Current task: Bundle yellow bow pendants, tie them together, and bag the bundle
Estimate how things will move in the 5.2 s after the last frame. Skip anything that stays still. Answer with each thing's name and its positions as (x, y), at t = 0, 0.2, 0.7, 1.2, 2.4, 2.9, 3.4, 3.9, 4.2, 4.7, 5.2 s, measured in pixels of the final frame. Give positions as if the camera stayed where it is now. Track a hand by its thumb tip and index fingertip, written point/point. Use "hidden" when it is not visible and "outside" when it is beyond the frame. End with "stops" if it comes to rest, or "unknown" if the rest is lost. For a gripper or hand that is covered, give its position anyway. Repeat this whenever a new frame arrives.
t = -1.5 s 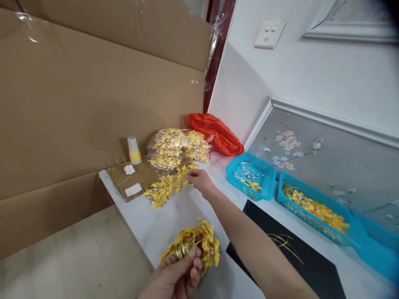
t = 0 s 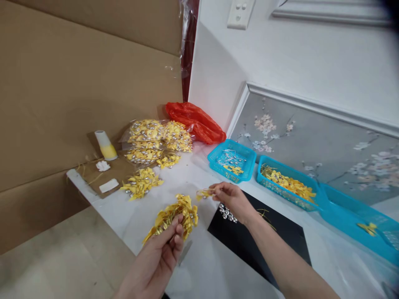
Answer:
bundle of yellow bow pendants: (175, 218) (175, 217) (176, 218) (174, 221) (172, 223) (165, 225) (171, 222) (169, 226) (169, 229) (165, 229) (161, 231)
yellow bow pendant: (205, 194) (209, 196) (216, 205) (192, 225) hidden hidden hidden hidden hidden hidden hidden
yellow bow pendant: (200, 195) (206, 186) (188, 196) (188, 196) (188, 196) (187, 195) (205, 199) hidden hidden hidden hidden
left hand: (176, 226)/(178, 216) (177, 226)/(179, 216) (177, 224)/(180, 215) (181, 224)/(184, 217) (173, 228)/(175, 221) (165, 231)/(166, 223) (173, 227)/(177, 219) (173, 233)/(173, 228) (175, 233)/(177, 226) (167, 234)/(168, 228) (164, 237)/(167, 230)
right hand: (213, 192)/(211, 197) (215, 191)/(214, 195) (208, 193)/(209, 193) (196, 212)/(192, 217) (196, 222)/(191, 223) (194, 189)/(195, 192) (210, 190)/(199, 192) (187, 226)/(175, 233) (189, 224)/(175, 220) (168, 197)/(162, 195) (164, 185)/(162, 187)

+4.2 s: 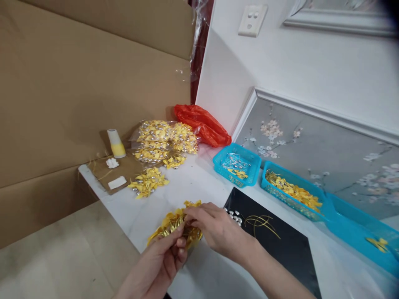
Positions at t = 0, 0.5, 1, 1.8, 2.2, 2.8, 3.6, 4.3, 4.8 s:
bundle of yellow bow pendants: (176, 226) (172, 225) (168, 227) (174, 224) (179, 228) (172, 232) (166, 236) (175, 226) (178, 228)
yellow bow pendant: hidden hidden (162, 186) (200, 194) hidden hidden hidden hidden hidden
left hand: (182, 230)/(184, 224) (174, 231)/(175, 225) (171, 233)/(174, 227) (177, 230)/(180, 222) (187, 232)/(189, 227) (191, 235)/(190, 231) (176, 238)/(173, 237) (182, 231)/(184, 225) (192, 230)/(190, 230)
right hand: (196, 223)/(182, 218) (176, 194)/(170, 192) (171, 183)/(169, 185) (201, 185)/(193, 188) (202, 225)/(196, 228) (195, 238)/(183, 220) (154, 180)/(159, 184) (199, 221)/(189, 225) (195, 235)/(193, 237)

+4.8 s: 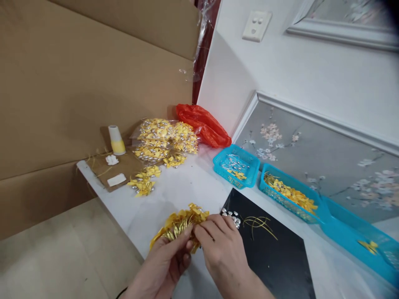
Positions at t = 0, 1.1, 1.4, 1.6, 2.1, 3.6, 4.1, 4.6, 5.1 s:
bundle of yellow bow pendants: (179, 227) (176, 236) (164, 237) (156, 237) (153, 236) (168, 232) (161, 233) (162, 228) (161, 229)
yellow bow pendant: hidden hidden hidden hidden hidden (137, 194) (157, 200) hidden hidden
left hand: (193, 229)/(191, 229) (187, 240)/(189, 236) (170, 236)/(172, 233) (165, 235)/(168, 235) (160, 235)/(160, 238) (174, 236)/(178, 231) (168, 233)/(171, 230) stops
right hand: (196, 233)/(194, 236) (193, 224)/(181, 223) (180, 223)/(165, 222) (169, 219)/(158, 219) (151, 192)/(154, 198) (161, 192)/(158, 192) (159, 191)/(161, 193) (182, 226)/(176, 232) (179, 231)/(172, 237)

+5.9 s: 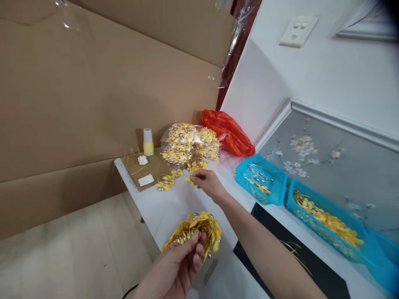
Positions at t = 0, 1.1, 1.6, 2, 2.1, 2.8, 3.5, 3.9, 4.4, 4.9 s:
bundle of yellow bow pendants: (194, 233) (198, 233) (197, 238) (198, 241) (200, 236) (205, 234) (214, 238) (211, 237) (205, 239) (196, 239)
yellow bow pendant: hidden (177, 173) (177, 173) (177, 173) (177, 173) (218, 195) hidden hidden hidden hidden
yellow bow pendant: hidden hidden hidden hidden hidden (170, 178) (170, 178) (170, 178) (170, 178) (187, 175)
left hand: (198, 237)/(201, 233) (205, 237)/(207, 233) (199, 242)/(202, 238) (201, 240)/(204, 239) (204, 239)/(207, 236) (208, 238)/(212, 233) (221, 245)/(222, 239) (220, 250)/(218, 238) (206, 251)/(206, 242) (198, 248)/(197, 245)
right hand: (191, 177)/(192, 180) (212, 248)/(208, 251) (188, 176)/(182, 172) (188, 176)/(185, 178) (193, 177)/(189, 176) (217, 193)/(215, 194) (237, 247)/(227, 246) (230, 254)/(225, 256) (190, 182)/(187, 181) (183, 168)/(186, 173)

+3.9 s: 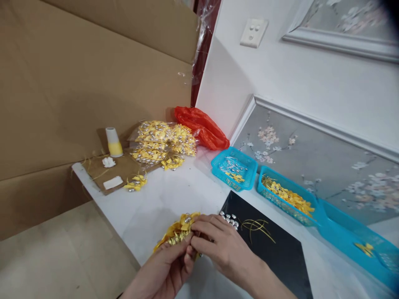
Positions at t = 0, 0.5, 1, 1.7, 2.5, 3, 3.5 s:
bundle of yellow bow pendants: (179, 233) (173, 236) (163, 238) (194, 227) (189, 233) (172, 239) (162, 240)
yellow bow pendant: (140, 180) (140, 180) (157, 177) hidden hidden hidden hidden
yellow bow pendant: (132, 186) (132, 186) (132, 186) (132, 186) (132, 186) (132, 186) (126, 192)
left hand: (189, 243)/(187, 232) (174, 247)/(174, 238) (165, 246)/(163, 242) (203, 237)/(205, 230) (195, 238)/(200, 237) (178, 241)/(176, 237) (169, 239)/(168, 238)
right hand: (195, 245)/(191, 247) (157, 183)/(156, 182) (152, 169)/(157, 175) (217, 240)/(209, 242) (211, 245)/(204, 245) (156, 190)/(153, 190) (129, 187)/(133, 188)

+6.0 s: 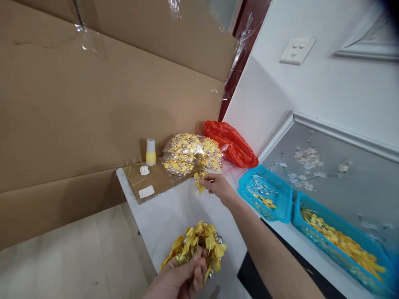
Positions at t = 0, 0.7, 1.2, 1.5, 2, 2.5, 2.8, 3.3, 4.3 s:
bundle of yellow bow pendants: hidden (218, 252) (217, 260) (214, 260) (208, 257) (192, 248) (196, 249) (209, 250) (204, 253)
yellow bow pendant: (201, 188) (213, 191) (213, 191) (213, 191) (213, 191) (204, 189) (213, 206) hidden hidden
right hand: (199, 181)/(202, 184) (241, 266)/(234, 274) (242, 280)/(231, 280) (235, 288)/(223, 275) (234, 281)/(222, 273) (209, 198)/(205, 194) (214, 194)/(213, 199) (235, 252)/(225, 253) (224, 267)/(215, 274)

